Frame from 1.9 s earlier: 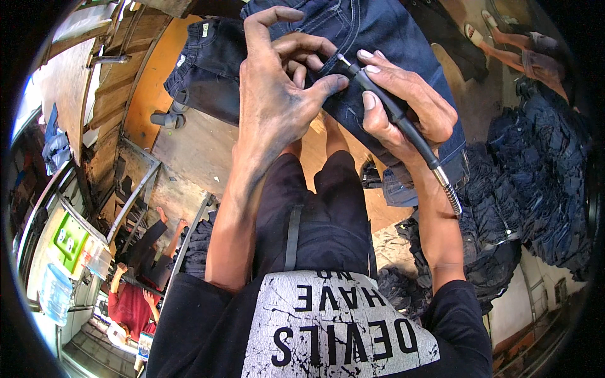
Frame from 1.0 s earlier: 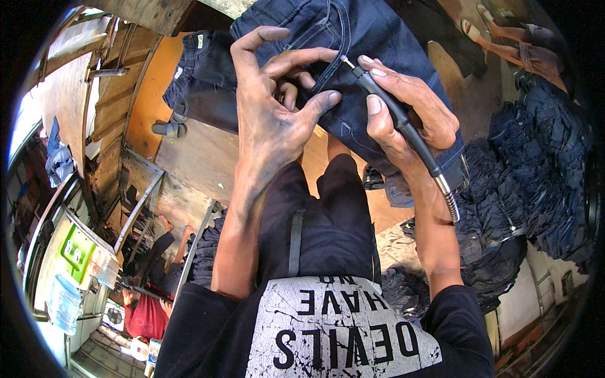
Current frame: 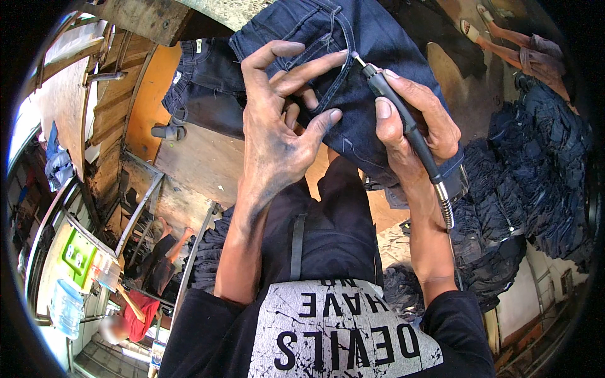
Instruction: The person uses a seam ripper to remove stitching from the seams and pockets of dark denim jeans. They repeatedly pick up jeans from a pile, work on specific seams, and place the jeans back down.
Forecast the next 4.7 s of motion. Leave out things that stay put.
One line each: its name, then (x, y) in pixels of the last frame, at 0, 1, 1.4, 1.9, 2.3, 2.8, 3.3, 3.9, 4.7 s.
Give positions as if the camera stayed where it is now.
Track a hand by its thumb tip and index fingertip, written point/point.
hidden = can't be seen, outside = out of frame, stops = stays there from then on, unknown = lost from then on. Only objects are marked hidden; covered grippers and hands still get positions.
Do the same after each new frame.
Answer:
black pen-shaped rotary tool: (407, 125) (442, 173) (432, 203) (414, 203) (418, 202) (423, 198) (433, 194) (425, 199) (433, 192)
dark blue denim shorts: (373, 61) (343, 79) (350, 94) (351, 103) (351, 107) (354, 107) (349, 103) (343, 93) (340, 91)
left hand: (344, 120)/(333, 64) (371, 128)/(296, 95) (379, 159)/(341, 113) (373, 161)/(347, 125) (374, 162)/(345, 121) (372, 162)/(345, 123) (365, 158)/(345, 146) (355, 142)/(346, 134) (352, 142)/(344, 129)
right hand: (377, 100)/(387, 78) (422, 144)/(432, 126) (414, 178)/(421, 167) (396, 183)/(399, 173) (400, 180)/(405, 169) (406, 175)/(413, 164) (423, 172)/(428, 158) (406, 180)/(410, 168) (415, 170)/(423, 158)

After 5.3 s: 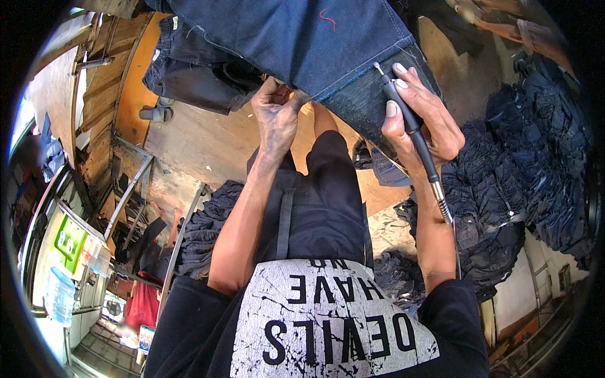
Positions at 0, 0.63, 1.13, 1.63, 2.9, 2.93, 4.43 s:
black pen-shaped rotary tool: (411, 125) (421, 118) (413, 122) (391, 141) (451, 249) (454, 252) (395, 226)
dark blue denim shorts: (291, 38) (291, 36) (290, 39) (293, 39) (447, 224) (442, 224) (424, 160)
left hand: (310, 92)/(301, 78) (308, 91)/(300, 82) (309, 92)/(302, 82) (311, 90)/(302, 82) (399, 138)/(407, 127) (403, 150)/(412, 137) (394, 157)/(390, 135)
right hand: (398, 102)/(399, 78) (403, 93)/(412, 75) (399, 101)/(402, 80) (368, 119)/(368, 101) (468, 218)/(472, 215) (470, 228)/(472, 225) (399, 210)/(402, 210)

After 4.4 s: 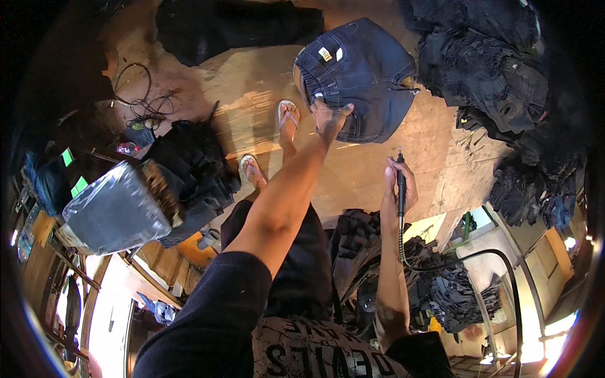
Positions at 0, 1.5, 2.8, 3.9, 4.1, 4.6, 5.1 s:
black pen-shaped rotary tool: (401, 191) (75, 239) (80, 240) (92, 251) stops
dark blue denim shorts: (357, 80) (311, 147) stops
dark blue denim shorts: (189, 170) (134, 153) (118, 178) (124, 173) (125, 171) (129, 176) (131, 180)
left hand: (349, 109)/(320, 98) (101, 244)/(95, 237) (92, 239)/(76, 227) stops
right hand: (387, 169)/(393, 163) (70, 247)/(63, 232) (74, 234)/(70, 219) (91, 243)/(82, 239) (91, 242)/(82, 239) (89, 241)/(80, 238) (89, 239)/(79, 235)

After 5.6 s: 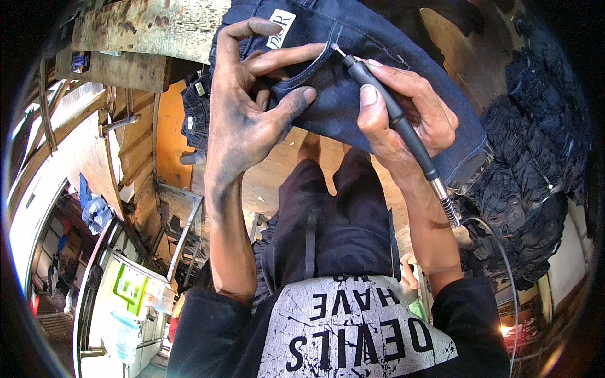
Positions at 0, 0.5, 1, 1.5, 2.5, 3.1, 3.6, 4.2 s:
black pen-shaped rotary tool: (393, 115) (397, 108) (399, 101) (400, 118) (468, 181) (457, 177) (461, 170) (464, 163)
dark blue denim shorts: (359, 80) (356, 80) (351, 78) (350, 83) (332, 81) (346, 98) stops
left hand: (319, 93)/(275, 30) (317, 97)/(281, 32) (309, 98)/(308, 40) (315, 91)/(292, 32) (444, 55)/(432, 38) (446, 51)/(433, 34) stops
right hand: (366, 87)/(372, 61) (370, 79)/(377, 55) (366, 74)/(377, 54) (366, 81)/(375, 63) (452, 155)/(457, 141) (438, 157)/(437, 146) (441, 150)/(445, 139) (445, 140)/(450, 128)

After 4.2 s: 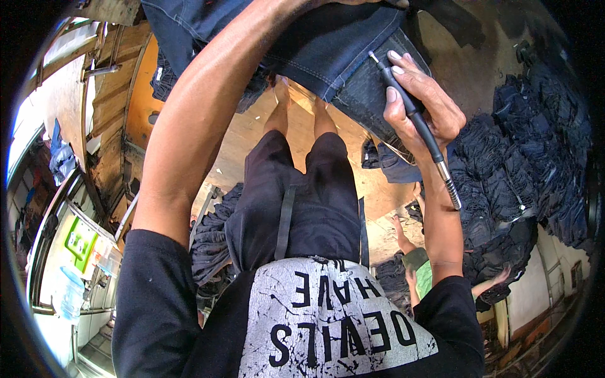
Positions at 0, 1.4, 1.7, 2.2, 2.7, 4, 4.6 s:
black pen-shaped rotary tool: (412, 113) (383, 147) (383, 144) (392, 139) (399, 131) (414, 120) (412, 122)
dark blue denim shorts: (288, 40) (276, 45) (276, 46) (280, 45) (280, 40) stops
left hand: (400, 2)/outside (309, 106)/(311, 100) (307, 106)/(308, 102) (306, 106)/(308, 105) (305, 104)/(306, 105) stops
right hand: (389, 86)/(393, 69) (363, 122)/(362, 106) (362, 119)/(364, 104) (375, 113)/(375, 94) (383, 105)/(384, 85) (397, 94)/(407, 76) (396, 93)/(406, 76)

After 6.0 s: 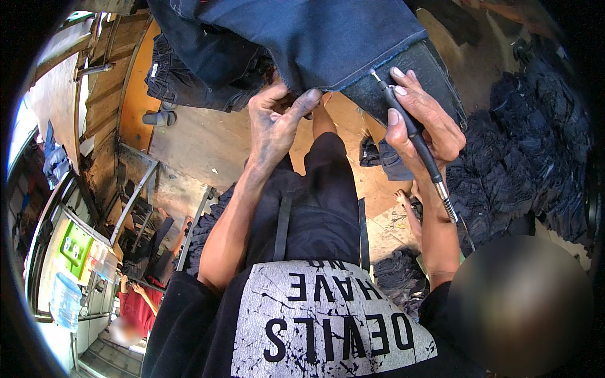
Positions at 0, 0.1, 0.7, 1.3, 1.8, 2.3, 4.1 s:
black pen-shaped rotary tool: (410, 130) (410, 133) (429, 115) (410, 45) (417, 55) (516, 181) (367, 97)
dark blue denim shorts: (293, 40) (293, 40) outside outside outside (462, 130) (341, 25)
left hand: (316, 96)/(316, 94) (317, 95)/(317, 93) (304, 79)/(306, 101) outside outside (441, 77)/(423, 49) (293, 57)/(246, 3)
right hand: (395, 108)/(397, 87) (389, 109)/(392, 91) (419, 87)/(427, 65) (399, 25)/(423, 14) (418, 32)/(440, 24) (538, 156)/(541, 153) (336, 71)/(328, 46)

